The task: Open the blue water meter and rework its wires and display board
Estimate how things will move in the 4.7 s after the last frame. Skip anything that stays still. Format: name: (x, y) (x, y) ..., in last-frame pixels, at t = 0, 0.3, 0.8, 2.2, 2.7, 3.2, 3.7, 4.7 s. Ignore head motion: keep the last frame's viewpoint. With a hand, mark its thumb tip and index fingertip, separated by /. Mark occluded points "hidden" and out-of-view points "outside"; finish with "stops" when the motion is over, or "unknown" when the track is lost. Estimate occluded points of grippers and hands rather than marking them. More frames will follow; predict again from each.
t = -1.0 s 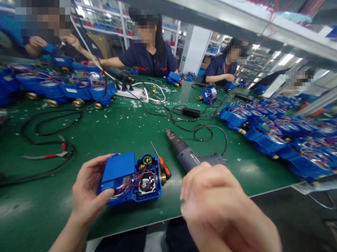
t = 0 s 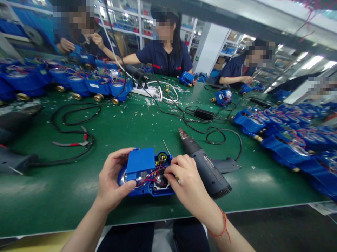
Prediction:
display board in blue holder: (141, 162) (141, 161) (141, 162) (142, 161) (161, 155) (165, 153) stops
left hand: (137, 178)/(131, 152) (139, 179)/(132, 151) (139, 180)/(132, 151) (140, 176)/(133, 149) (163, 168)/(157, 144) (168, 159)/(163, 144) (167, 159)/(161, 143) (163, 160)/(159, 144)
right hand: (166, 172)/(165, 177) (167, 170)/(165, 175) (168, 168)/(166, 172) (165, 185)/(163, 185) (169, 179)/(169, 182) (171, 174)/(170, 179) (172, 173)/(171, 179) (171, 178)/(170, 183)

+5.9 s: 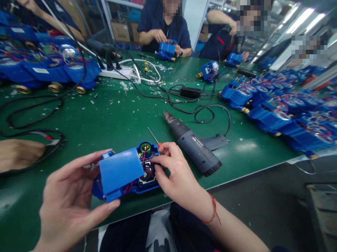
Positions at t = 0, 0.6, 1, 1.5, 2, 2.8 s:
blue water meter body: (133, 176) (132, 172) (128, 174) (130, 174) (130, 173) (139, 173)
display board in blue holder: (121, 170) (117, 160) (117, 153) (124, 147) (124, 144) (131, 142)
left hand: (122, 190)/(105, 153) (110, 181)/(104, 139) (107, 172)/(109, 134) (115, 160)/(120, 133) (113, 155)/(117, 131) (140, 167)/(139, 171)
right hand: (158, 166)/(148, 162) (150, 161)/(149, 163) (149, 158)/(150, 162) (153, 155)/(151, 150) (140, 139)/(141, 142) (151, 143)/(142, 137)

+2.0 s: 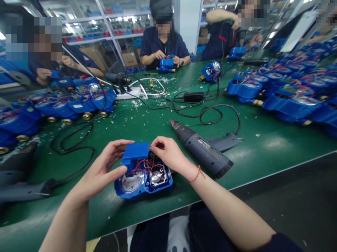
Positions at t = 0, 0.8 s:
blue water meter body: (144, 178) (151, 177)
left hand: (129, 163)/(130, 144) (151, 172)/(151, 175)
right hand: (150, 148)/(151, 151) (159, 150)/(151, 146)

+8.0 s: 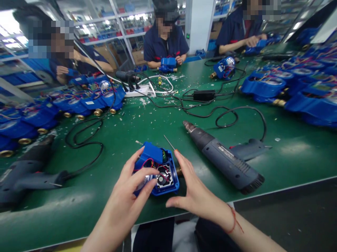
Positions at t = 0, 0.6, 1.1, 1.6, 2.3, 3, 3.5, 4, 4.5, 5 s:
blue water meter body: (156, 177) (157, 176) (157, 175) (158, 174) (157, 174) (157, 174) (160, 172) (155, 176) (154, 177) (150, 181)
display board in blue holder: (151, 153) (151, 154) (151, 153) (152, 153) (151, 154) (148, 154) (150, 153) (149, 154) (155, 162) (147, 173)
left hand: (152, 178)/(158, 175) (156, 173)/(163, 180) (159, 173)/(163, 181) (158, 174)/(163, 182) (156, 176)/(162, 180) (159, 177)/(161, 179) (162, 176)/(162, 178) (134, 164)/(128, 142) (153, 175)/(143, 150) (144, 191)/(128, 161)
right hand: (163, 208)/(174, 152) (161, 207)/(170, 150) (161, 203)/(169, 150) (161, 203)/(170, 150) (161, 203)/(171, 150) (160, 199)/(169, 150) (160, 200)/(171, 149) (161, 206)/(172, 149) (160, 206)/(170, 151) (163, 204)/(169, 161)

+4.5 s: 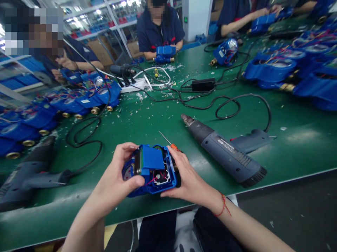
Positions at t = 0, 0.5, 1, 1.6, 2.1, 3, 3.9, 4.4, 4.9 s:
blue water meter body: (150, 174) (147, 178) (145, 174) (144, 175) (145, 174) (139, 175) (144, 174) stops
display board in blue holder: (150, 159) (144, 170) (139, 162) (141, 161) (141, 162) (137, 162) (144, 164) stops
orange-handled screwdriver: (175, 148) (175, 148) (175, 148) (175, 148) (176, 147) (211, 176) (202, 174) (207, 174) (209, 177)
left hand: (146, 173)/(138, 147) (141, 188)/(123, 159) (135, 177)/(122, 150) (137, 177)/(124, 149) (138, 177)/(121, 150) (140, 181)/(115, 151) (142, 182)/(125, 153) (140, 183)/(125, 155) unknown
right hand: (159, 201)/(166, 147) (161, 200)/(165, 157) (161, 194)/(162, 172) (169, 166)/(162, 167) (174, 146)/(173, 142) (232, 185)/(197, 176) (197, 189)/(200, 196) (200, 200)/(209, 198) (211, 192)/(209, 190)

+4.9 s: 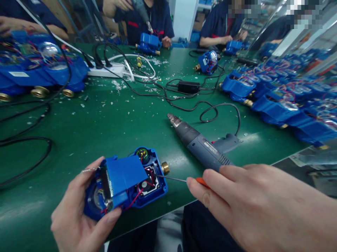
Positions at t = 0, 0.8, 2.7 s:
blue water meter body: (127, 185) (128, 185) (126, 174)
display board in blue holder: (124, 175) (123, 174) (127, 157)
right hand: (208, 199)/(206, 198) (215, 195)/(207, 198) unknown

